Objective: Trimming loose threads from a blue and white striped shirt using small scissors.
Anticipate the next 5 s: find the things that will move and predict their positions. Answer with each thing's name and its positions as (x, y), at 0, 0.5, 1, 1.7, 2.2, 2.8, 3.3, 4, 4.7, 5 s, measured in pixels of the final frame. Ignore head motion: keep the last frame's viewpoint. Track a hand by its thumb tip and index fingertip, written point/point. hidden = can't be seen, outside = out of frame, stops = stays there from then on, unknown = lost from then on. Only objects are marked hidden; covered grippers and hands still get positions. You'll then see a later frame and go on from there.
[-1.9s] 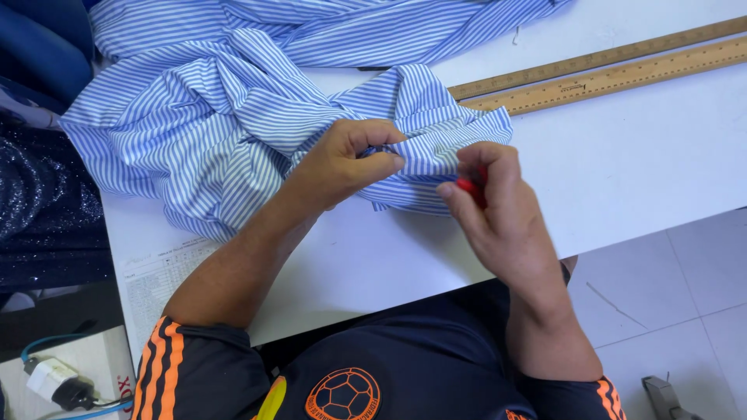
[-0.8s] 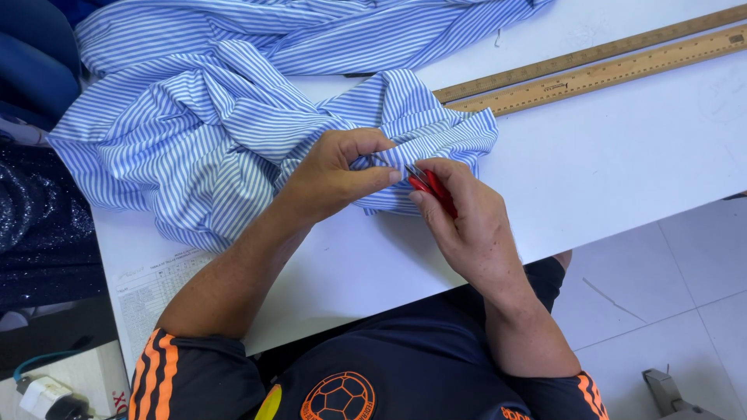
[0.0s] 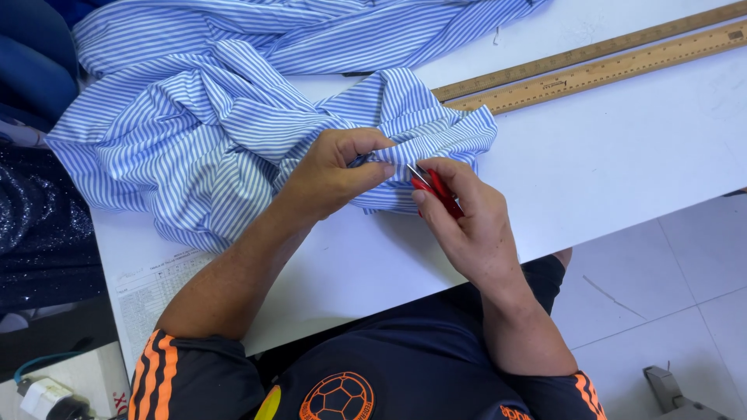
left hand: (392, 166)/(412, 157) (395, 169)/(414, 160) (397, 169)/(414, 160) (395, 170)/(411, 167) (393, 168)/(416, 159) (402, 173)/(415, 162) (399, 174)/(411, 172) (399, 173)/(407, 172) (399, 175)/(413, 171) (404, 176)/(416, 170)
right hand: (416, 192)/(421, 162) (416, 190)/(420, 161) (416, 191)/(419, 163) (412, 194)/(413, 160) (420, 193)/(425, 163) (419, 190)/(423, 162) (415, 193)/(418, 161) (433, 189)/(438, 156) (423, 192)/(427, 164) (425, 193)/(426, 167)

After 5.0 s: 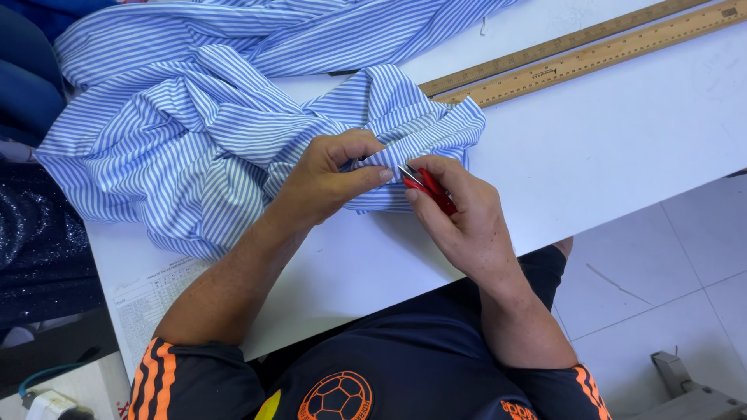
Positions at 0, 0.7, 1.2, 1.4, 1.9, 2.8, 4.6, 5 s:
small red-handled scissors: (424, 186) (420, 185) (421, 198) (435, 186) (429, 185) (419, 186) outside (528, 45)
blue and white striped shirt: (251, 127) (250, 128) (248, 128) (247, 128) (251, 128) (251, 128) (247, 116) (236, 123)
left hand: (390, 174)/(402, 167) (390, 174)/(397, 175) (391, 176)/(390, 181) (385, 171)/(397, 172) (387, 171)/(406, 166) (385, 175)/(394, 182) (376, 171)/(385, 152) (355, 144)/(375, 151)
right hand: (412, 191)/(412, 164) (409, 190)/(410, 161) (415, 194)/(411, 161) (425, 189)/(427, 155) (414, 191)/(416, 164) (400, 190)/(408, 147) outside (501, 70)/(460, 28)

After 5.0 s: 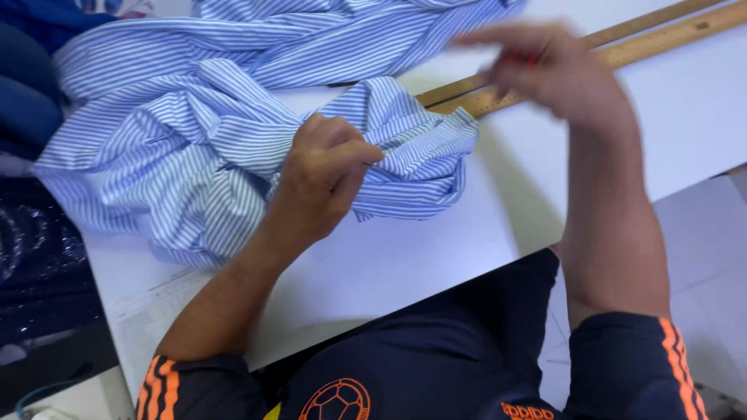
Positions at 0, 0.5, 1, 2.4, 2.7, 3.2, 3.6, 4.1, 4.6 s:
small red-handled scissors: (522, 56) (490, 166) (416, 166) (462, 164) (444, 203) (441, 179) (426, 183) (420, 186) (428, 183)
blue and white striped shirt: (245, 134) (249, 132) (261, 132) stops
left hand: (360, 152)/(380, 159) (342, 136)/(342, 151) (352, 146)/(351, 179) (376, 159)/(386, 161) (371, 145)/(377, 149) (382, 162)/(390, 163) (392, 169)/(401, 168) (392, 170)/(405, 173) (387, 166)/(399, 163)
right hand: (497, 79)/(457, 39) (416, 187)/(413, 191) (380, 154)/(373, 149) (417, 174)/(419, 167) (413, 199)/(408, 189) (427, 194)/(422, 150) (413, 195)/(402, 168) (411, 196)/(397, 173) (414, 197)/(404, 158)

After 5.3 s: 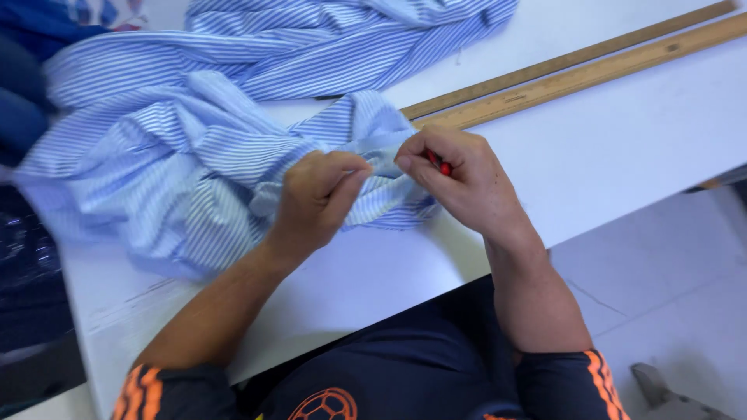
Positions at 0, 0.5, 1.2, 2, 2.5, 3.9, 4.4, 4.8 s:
small red-handled scissors: (440, 163) (576, 20) (447, 169) (477, 166) (462, 206) (388, 218) stops
blue and white striped shirt: (233, 142) (249, 134) (231, 142) (230, 153) (239, 170) (239, 164) stops
left hand: (369, 170)/(374, 166) (362, 184)/(366, 182) (356, 177)/(349, 186) (385, 180)/(391, 171) (378, 203)/(383, 206) (360, 214)/(364, 210) (361, 216)/(363, 214) (361, 219)/(364, 216)
right hand: (401, 162)/(399, 163) (554, 35)/(571, 8) (407, 177)/(394, 147) (435, 159)/(436, 155) (431, 204)/(454, 192) (371, 221)/(371, 204) stops

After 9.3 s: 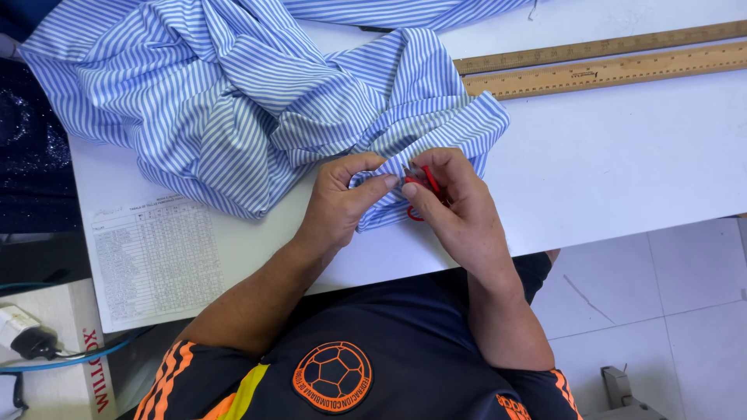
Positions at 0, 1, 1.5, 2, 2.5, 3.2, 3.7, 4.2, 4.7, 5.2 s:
small red-handled scissors: (423, 189) (421, 202) (440, 183) (425, 181) (432, 179) (424, 185) (419, 182) (429, 185) (424, 183) (416, 192)
left hand: (395, 178)/(400, 169) (399, 181)/(394, 179) (388, 171)/(388, 168) (391, 177)/(393, 173) (385, 174)/(391, 174) (384, 171)/(396, 171) (387, 174)/(396, 173) (381, 174)/(390, 172) (385, 176)/(395, 171) (394, 178)/(399, 184)
right hand: (410, 186)/(414, 162) (412, 193)/(412, 164) (424, 183)/(430, 154) (406, 185)/(415, 161) (413, 180)/(422, 158) (407, 188)/(412, 166) (404, 186)/(412, 162) (411, 188)/(419, 165) (407, 186)/(412, 165) (406, 188)/(411, 168)

